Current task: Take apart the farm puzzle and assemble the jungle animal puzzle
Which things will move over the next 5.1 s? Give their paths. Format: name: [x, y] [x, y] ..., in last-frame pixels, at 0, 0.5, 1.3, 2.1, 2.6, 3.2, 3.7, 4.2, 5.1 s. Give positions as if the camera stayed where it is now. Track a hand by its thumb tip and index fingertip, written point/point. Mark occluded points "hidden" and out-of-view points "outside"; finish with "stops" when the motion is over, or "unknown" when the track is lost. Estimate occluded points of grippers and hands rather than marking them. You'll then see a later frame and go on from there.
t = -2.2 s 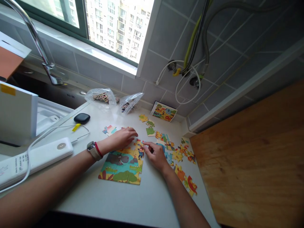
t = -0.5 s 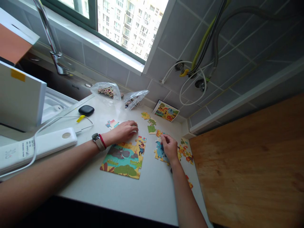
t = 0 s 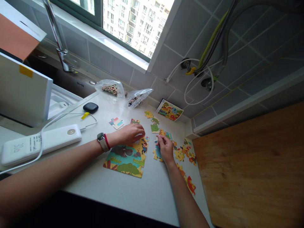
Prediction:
left hand: [143, 136]/[144, 138] [143, 140]/[145, 140] [144, 144]/[146, 143] [144, 144]/[146, 143] [144, 144]/[146, 144] [143, 144]/[146, 143] [145, 144]/[147, 143] [147, 177]/[155, 173] [149, 164]/[156, 158]
right hand: [159, 135]/[155, 137] [160, 136]/[157, 136] [157, 147]/[157, 142] [156, 149]/[155, 141] [157, 145]/[156, 139] [154, 144]/[154, 139] [181, 150]/[181, 144] [183, 152]/[183, 145] [185, 147]/[186, 142]

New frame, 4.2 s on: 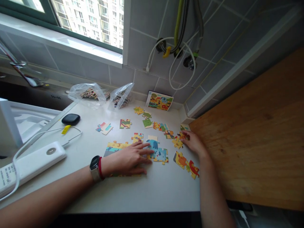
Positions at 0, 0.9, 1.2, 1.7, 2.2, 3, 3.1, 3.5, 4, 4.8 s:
orange tiger puzzle piece: [183, 136] [181, 137] [175, 137] [157, 147] stops
leopard and tree branch puzzle piece: [169, 134] [169, 134] [169, 134] [169, 134] [171, 135] [165, 157] [164, 156] [164, 157] [158, 158] [156, 164]
left hand: [146, 175]/[154, 168] [147, 161]/[153, 152] [147, 159]/[152, 152] [147, 159]/[153, 150] [147, 158]/[152, 150] [147, 153]/[151, 144] [148, 156]/[153, 147] [149, 164]/[154, 154] [149, 160]/[155, 151] [149, 160]/[155, 151]
right hand: [181, 139]/[180, 132] [182, 134]/[182, 128] [178, 133]/[178, 129] [169, 136]/[167, 133] [169, 138]/[168, 130] [163, 153]/[165, 151] [162, 151]/[166, 149] [161, 158]/[167, 152] [158, 167]/[160, 158] [183, 143]/[181, 136]

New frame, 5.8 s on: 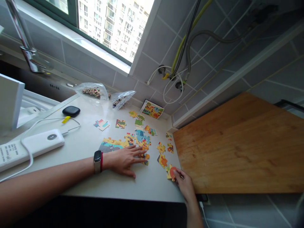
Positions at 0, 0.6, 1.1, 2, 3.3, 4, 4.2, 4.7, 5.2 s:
red lion mane puzzle piece: [172, 172] [155, 165] [146, 166] [142, 155] [159, 153] [159, 155] stops
orange lion body puzzle piece: [163, 161] [163, 161] [163, 161] [160, 161] [157, 164] [156, 167] stops
left hand: [134, 178]/[147, 162] [140, 167]/[140, 165] [143, 170]/[149, 157] [138, 155]/[144, 147] [154, 157]/[157, 153] [154, 158]/[156, 158] [154, 158]/[155, 158] [154, 157]/[156, 156] [155, 159]/[155, 157]
right hand: [173, 170]/[173, 169] [156, 166]/[161, 165] [146, 169]/[151, 168] [158, 164]/[160, 157] [159, 169]/[159, 160] [158, 169]/[157, 161] [159, 169]/[157, 162] [155, 179]/[157, 164] [155, 175]/[157, 165]

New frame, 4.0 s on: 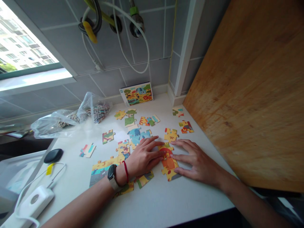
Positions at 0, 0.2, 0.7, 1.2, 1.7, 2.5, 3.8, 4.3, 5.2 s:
orange tiger puzzle piece: [144, 148] [144, 148] [144, 148] [144, 148] [144, 148] [144, 148] [149, 152] [153, 153] [152, 155]
orange lion body puzzle piece: [171, 168] [171, 169] [171, 170] [171, 170] [168, 164] [181, 145] [186, 155] [187, 156] hidden
left hand: [162, 158]/[166, 155] [161, 158]/[165, 156] [161, 156]/[165, 153] [163, 160]/[165, 154] [161, 155]/[164, 154] [143, 193]/[140, 177] [142, 160]/[143, 150] [150, 157]/[149, 146] [145, 133]/[143, 124]
right hand: [176, 168]/[170, 159] [177, 167]/[170, 160] [175, 186]/[170, 163] [174, 180]/[170, 165] [179, 169]/[170, 167] [181, 151]/[177, 151] [180, 152]/[179, 155] stops

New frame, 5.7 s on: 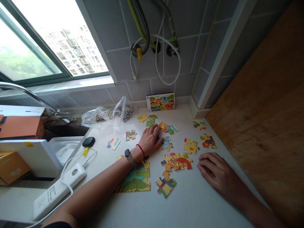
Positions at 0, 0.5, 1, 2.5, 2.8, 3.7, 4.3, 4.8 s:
orange lion body puzzle piece: hidden hidden [214, 169] [207, 167] [211, 170] stops
yellow animal puzzle piece: [191, 146] [191, 146] [191, 146] [191, 146] [191, 146] [199, 155] [191, 165] [195, 162]
left hand: [163, 138]/[162, 127] [166, 142]/[167, 135] [164, 141]/[167, 133] [178, 161]/[179, 155] [181, 168]/[182, 167] [176, 165]/[182, 158] [176, 165]/[183, 163] [177, 165]/[183, 162]
right hand: [201, 165]/[198, 167] [201, 165]/[199, 168] [205, 161]/[202, 163] [201, 160]/[203, 155] [203, 160]/[200, 152] [204, 162]/[204, 156] [202, 171]/[192, 166] [199, 168]/[196, 153]

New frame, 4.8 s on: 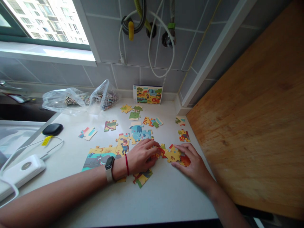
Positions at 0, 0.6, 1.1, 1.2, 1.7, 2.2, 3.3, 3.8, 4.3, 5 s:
orange tiger puzzle piece: hidden hidden hidden hidden hidden hidden hidden [157, 157] [149, 159] [149, 159]
red lion mane puzzle piece: [161, 152] [162, 153] [163, 155] [163, 155] [166, 167] [164, 155] [168, 161] stops
yellow animal puzzle piece: [172, 154] [178, 155] [173, 147] [173, 147] [174, 148] [176, 148] [177, 148] [181, 144] stops
left hand: [156, 157]/[162, 154] [157, 158]/[161, 156] [158, 159]/[163, 157] [158, 159]/[163, 157] [160, 172]/[165, 168] [158, 159]/[163, 160] [161, 177]/[166, 169] [161, 168]/[162, 160] [135, 129]/[135, 125] [114, 129]/[121, 118]
right hand: [174, 160]/[174, 146] [183, 149]/[181, 146] [188, 146]/[187, 141] [187, 147]/[185, 143] [174, 154]/[175, 145] [184, 153]/[175, 144] [176, 154]/[178, 156] [186, 154]/[178, 147] [181, 154]/[177, 150] [178, 155]/[174, 154]

